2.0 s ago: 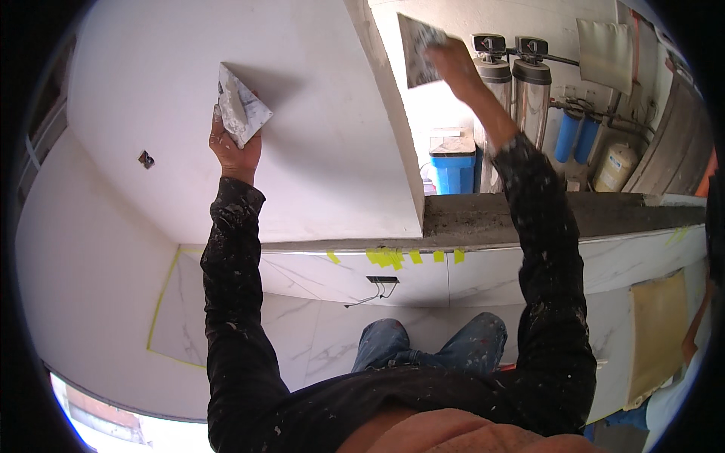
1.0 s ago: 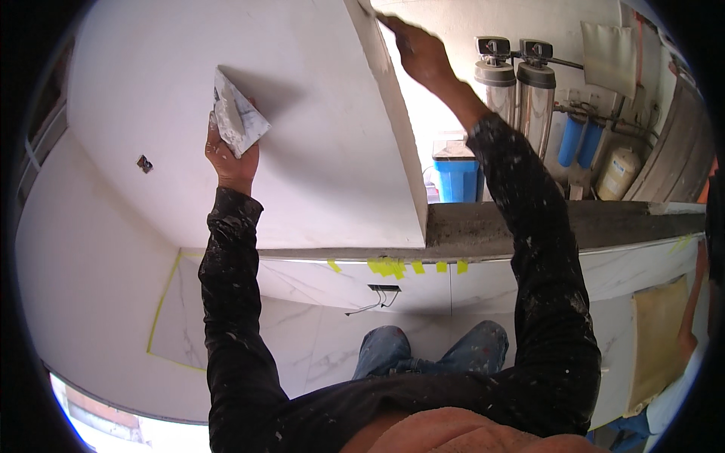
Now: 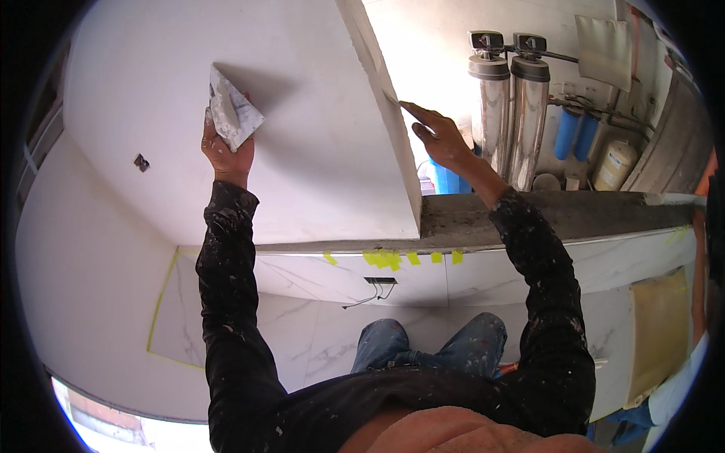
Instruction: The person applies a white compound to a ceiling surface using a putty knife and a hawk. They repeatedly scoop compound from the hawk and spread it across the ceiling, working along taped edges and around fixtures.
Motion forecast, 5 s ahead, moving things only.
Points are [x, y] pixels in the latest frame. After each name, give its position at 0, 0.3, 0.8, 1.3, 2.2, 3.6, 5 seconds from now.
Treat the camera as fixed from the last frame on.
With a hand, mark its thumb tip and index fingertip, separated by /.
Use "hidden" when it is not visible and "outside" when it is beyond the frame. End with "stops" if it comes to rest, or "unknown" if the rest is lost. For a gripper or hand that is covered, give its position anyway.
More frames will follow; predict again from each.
flat steel putty blade: [410, 110] [411, 54] [421, 74] [401, 68] [376, 28] [419, 102] [410, 168]
right hand: [415, 115]/[407, 94] [409, 55]/[411, 59] [427, 89]/[413, 63] [405, 79]/[391, 59] [382, 44]/[366, 19] [422, 101]/[421, 100] [410, 181]/[401, 143]

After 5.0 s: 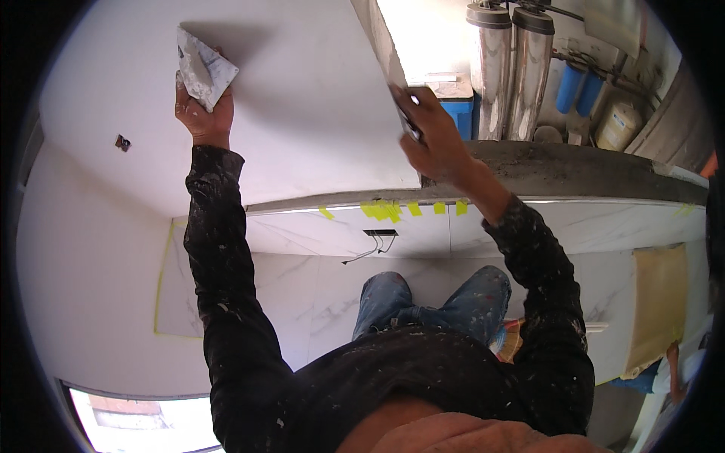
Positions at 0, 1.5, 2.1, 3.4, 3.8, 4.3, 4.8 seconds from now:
compound-loaded metal plates (hawk): [203, 69] [204, 69] [208, 66] [208, 67] [226, 53] [210, 65] [204, 71]
flat steel putty blade: [406, 113] [382, 19] [370, 32] [402, 71] [405, 28] outside [399, 44]
left hand: [175, 87]/[190, 55] [178, 79]/[192, 51] [182, 77]/[194, 51] [181, 78]/[194, 54] [233, 66]/[213, 49] [184, 79]/[195, 56] [178, 82]/[192, 54]
right hand: [406, 128]/[394, 86] [386, 26]/[387, 16] [378, 55]/[368, 18] [404, 84]/[402, 59] [395, 33]/[393, 22] outside [404, 57]/[392, 36]

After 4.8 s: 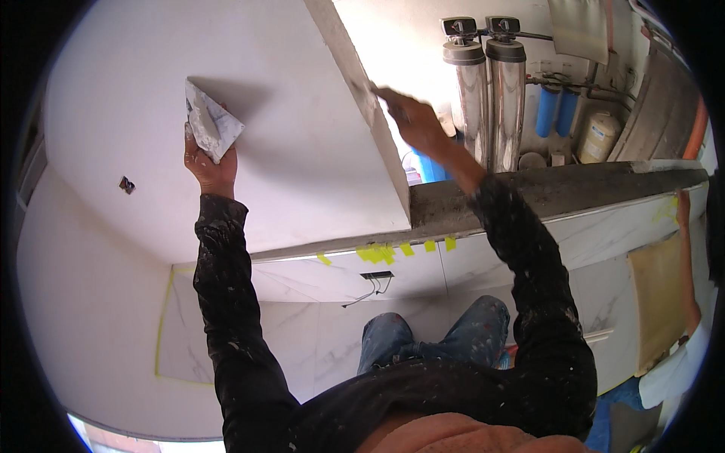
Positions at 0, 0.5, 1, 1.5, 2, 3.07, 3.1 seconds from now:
compound-loaded metal plates (hawk): [211, 122] [207, 121] [206, 123] [208, 124] [210, 123] [366, 234] [365, 233]
flat steel putty blade: [382, 96] outside [393, 94] [407, 153] [376, 86] [425, 219] [424, 221]
left hand: [188, 131]/[200, 105] [186, 128]/[200, 101] [184, 131]/[199, 105] [183, 135]/[197, 107] [186, 131]/[200, 104] [340, 229]/[343, 196] [342, 230]/[347, 194]
right hand: [387, 108]/[375, 89] [348, 8]/outside [398, 102]/[397, 100] [405, 159]/[389, 136] [374, 95]/[359, 72] [471, 230]/[413, 232] [466, 234]/[410, 239]

